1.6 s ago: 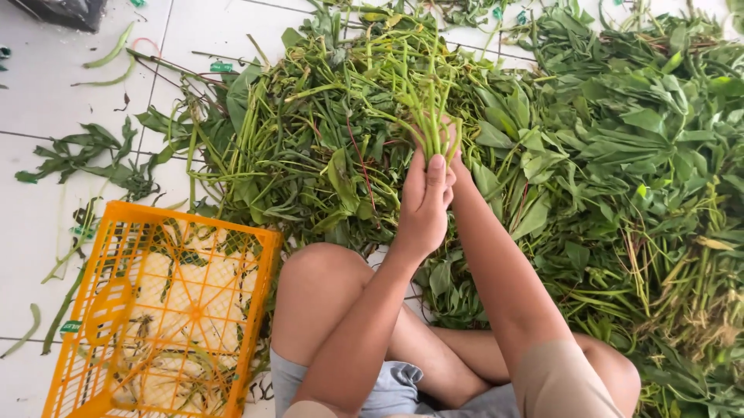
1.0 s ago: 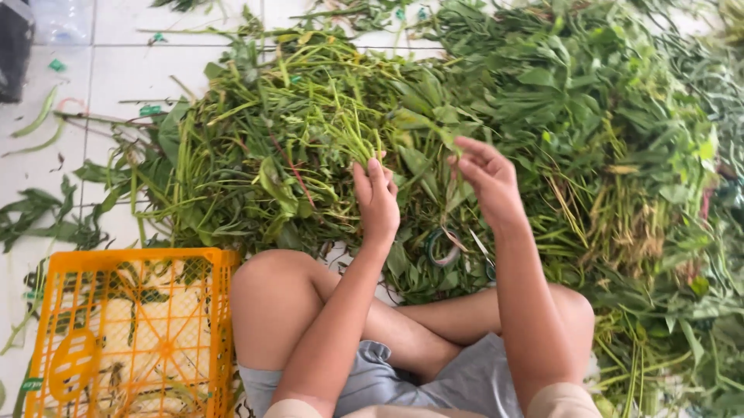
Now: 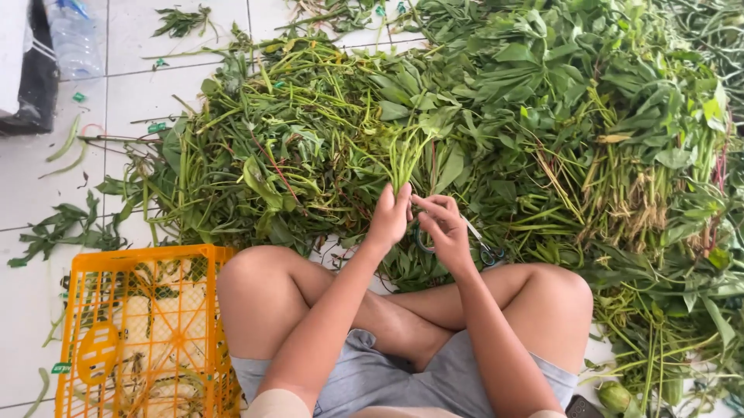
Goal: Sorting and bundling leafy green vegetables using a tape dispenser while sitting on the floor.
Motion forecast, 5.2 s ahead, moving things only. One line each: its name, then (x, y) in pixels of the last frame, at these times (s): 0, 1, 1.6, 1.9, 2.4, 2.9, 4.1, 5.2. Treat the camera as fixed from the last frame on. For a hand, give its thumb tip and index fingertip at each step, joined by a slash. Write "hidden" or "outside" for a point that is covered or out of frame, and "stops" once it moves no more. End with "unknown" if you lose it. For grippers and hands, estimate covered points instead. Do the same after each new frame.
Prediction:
bunch of green stems: (401, 163) (294, 124) (286, 117) (324, 119) (375, 140) (330, 146) (351, 124) (388, 157)
scrap of green tape: hidden hidden hidden hidden (460, 173) (460, 173) hidden (453, 186)
long curved green stem: hidden hidden (442, 51) (507, 67) (458, 38) (455, 127) hidden hidden
left hand: (408, 183)/(411, 202) (291, 140)/(314, 139) (292, 146)/(314, 144) (329, 149)/(349, 148) (373, 163)/(388, 168) (334, 162)/(348, 164) (367, 154)/(371, 155) (402, 178)/(398, 185)
right hand: (420, 215)/(416, 198) (345, 131)/(349, 130) (483, 52)/(481, 60) (560, 72)/(554, 74) (605, 30)/(581, 20) (499, 166)/(495, 169) (429, 174)/(430, 167) (450, 193)/(453, 191)

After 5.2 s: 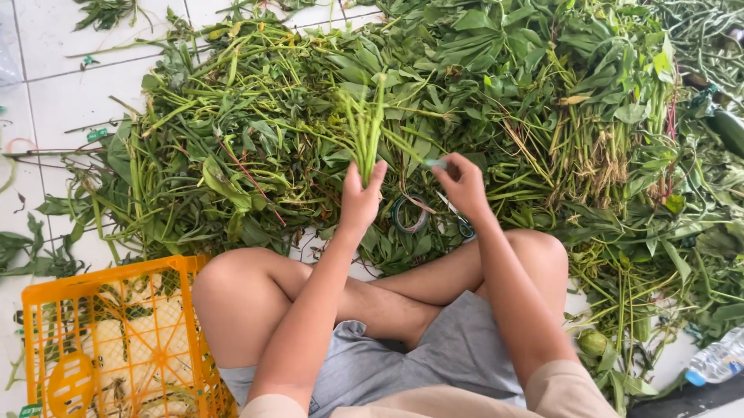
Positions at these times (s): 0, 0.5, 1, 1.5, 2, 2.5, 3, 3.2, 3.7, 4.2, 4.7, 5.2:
bunch of green stems: (366, 139) (381, 151) (359, 149) (376, 157) (378, 156) (376, 157) (371, 154) (371, 155) (367, 155) (377, 159) stops
scrap of green tape: (436, 164) (406, 188) (426, 174) (418, 182) (415, 183) (409, 180) (401, 181) (406, 182) stops
left hand: (384, 160)/(380, 168) (401, 178)/(392, 190) (378, 170)/(358, 173) (402, 185)/(397, 179) (404, 188)/(398, 183) (394, 176)/(390, 186) (381, 175)/(386, 184) (381, 176)/(391, 180) (381, 184)/(386, 177) (396, 191)/(393, 184) stops
right hand: (433, 171)/(436, 168) (401, 196)/(401, 193) (433, 179)/(432, 181) (431, 181)/(427, 184) (414, 185)/(409, 185) (411, 183)/(409, 184) (415, 182)/(412, 185) (414, 184)/(410, 186) (421, 183)/(418, 186) (422, 183)/(417, 183) (410, 189)/(406, 189) (404, 189)/(402, 190)

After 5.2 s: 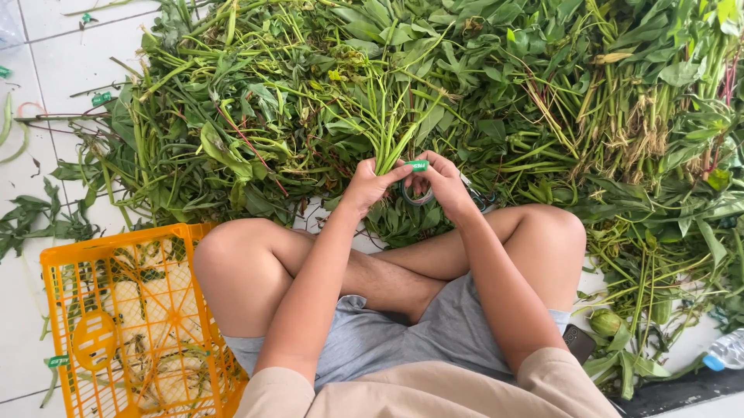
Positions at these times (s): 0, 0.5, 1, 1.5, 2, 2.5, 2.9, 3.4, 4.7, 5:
bunch of green stems: (386, 137) (382, 134) (383, 133) (384, 135) (383, 136) (370, 131) (371, 131) (298, 83) (342, 115) (312, 63)
scrap of green tape: (417, 166) (413, 161) (409, 162) (410, 160) (404, 164) (421, 168) (401, 0) hidden hidden hidden
left hand: (411, 169)/(405, 167) (407, 165)/(400, 163) (403, 166)/(398, 166) (405, 168)/(399, 165) (411, 174)/(402, 170) (399, 156)/(387, 161) (398, 155)/(386, 164) (324, 108)/(335, 106) (356, 135)/(362, 154) (329, 82)/(343, 96)
right hand: (414, 168)/(412, 169) (439, 155)/(430, 150) (421, 157)/(412, 155) (411, 163)/(422, 150) (408, 173)/(411, 152) (428, 166)/(412, 141) (441, 129)/(475, 73) (419, 151)/(415, 144) (377, 160)/(375, 155) (380, 166)/(386, 164)

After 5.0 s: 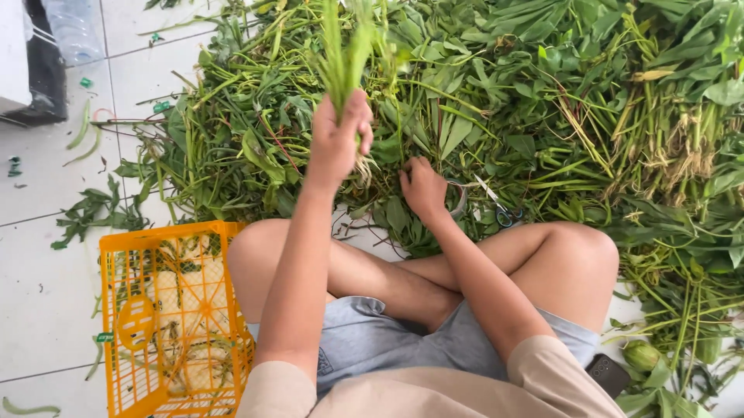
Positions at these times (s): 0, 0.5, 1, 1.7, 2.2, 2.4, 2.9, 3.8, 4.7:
bunch of green stems: (344, 70) (374, 134) (377, 104) (388, 122) (396, 133) (393, 126) (406, 131) (394, 124) (412, 106)
left hand: (357, 86)/(370, 100) (388, 151)/(389, 160) (398, 134)/(402, 149) (406, 147)/(412, 164) (415, 158)/(407, 159) (410, 144)/(410, 152) (420, 158)/(417, 166) (400, 148)/(411, 158) (422, 149)/(429, 147)
right hand: (404, 172)/(410, 171) (397, 164)/(404, 148) (433, 138)/(424, 126) (469, 122)/(472, 121) (414, 185)/(419, 174) (425, 170)/(424, 171) (451, 118)/(452, 110) (456, 158)/(461, 144) (434, 171)/(433, 154)

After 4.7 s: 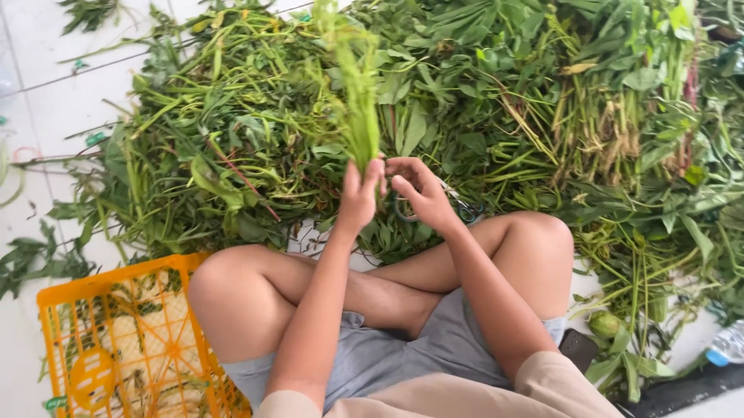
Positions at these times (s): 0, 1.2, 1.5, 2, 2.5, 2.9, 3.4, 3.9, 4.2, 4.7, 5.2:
bunch of green stems: (362, 116) (262, 130) (276, 123) (287, 133) (316, 135) (319, 136) (372, 143) (402, 156) (414, 151) (377, 156) (363, 161)
single green stem: hidden hidden hidden (345, 115) (351, 20) (368, 84) (395, 102) hidden hidden hidden hidden
left hand: (378, 158)/(384, 156) (302, 154)/(315, 161) (307, 154)/(321, 158) (313, 153)/(326, 161) (339, 152)/(351, 159) (340, 153)/(353, 164) (378, 169)/(396, 180) (414, 209)/(411, 210) (416, 203)/(411, 198) (391, 185)/(389, 195) (381, 188)/(373, 199)
right hand: (393, 180)/(389, 163) (345, 146)/(343, 139) (346, 151)/(352, 142) (349, 91)/(350, 94) (393, 62)/(388, 54) (392, 118)/(392, 119) (392, 130)/(397, 126) (393, 160)/(373, 175) (402, 135)/(396, 128) (411, 162)/(411, 173) (405, 222)/(414, 220)

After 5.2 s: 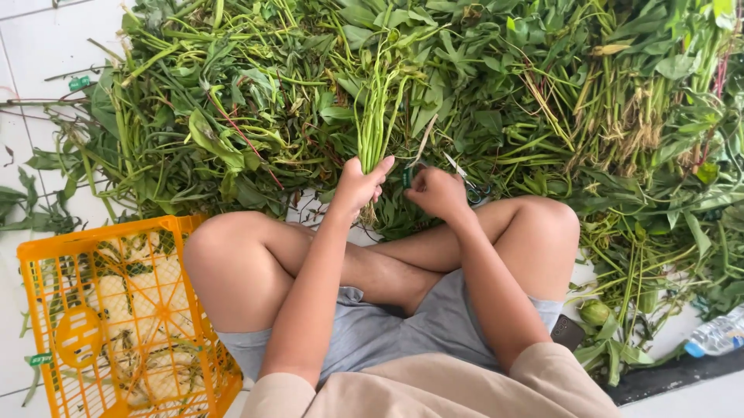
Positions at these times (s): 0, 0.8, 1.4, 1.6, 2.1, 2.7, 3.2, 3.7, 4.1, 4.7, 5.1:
bunch of green stems: (373, 128) (362, 127) (362, 123) (368, 122) (385, 126) (390, 123) (389, 119) (390, 115) (403, 122) (386, 119) (374, 118)
roll of green tape: (414, 176) (404, 163) (392, 154) (400, 155) (397, 170) (398, 179) (404, 177) (404, 178) (406, 181) (407, 185) (413, 161)
left hand: (390, 158)/(380, 170) (384, 143)/(383, 155) (388, 144)/(386, 156) (391, 146)/(390, 156) (401, 157)/(393, 172) (402, 157)/(395, 169) (400, 155)/(393, 170) (401, 156)/(392, 166) (404, 162)/(393, 164) (392, 155)/(378, 162) (392, 146)/(392, 165)
right hand: (409, 196)/(418, 195) (420, 193)/(417, 184) (463, 160)/(470, 164) (439, 154)/(439, 147) (411, 171)/(408, 165) (407, 171)/(409, 169) (408, 169)/(408, 172) (404, 175)/(406, 160) (404, 181)/(408, 178) (405, 178)/(407, 186) (416, 154)/(401, 170)

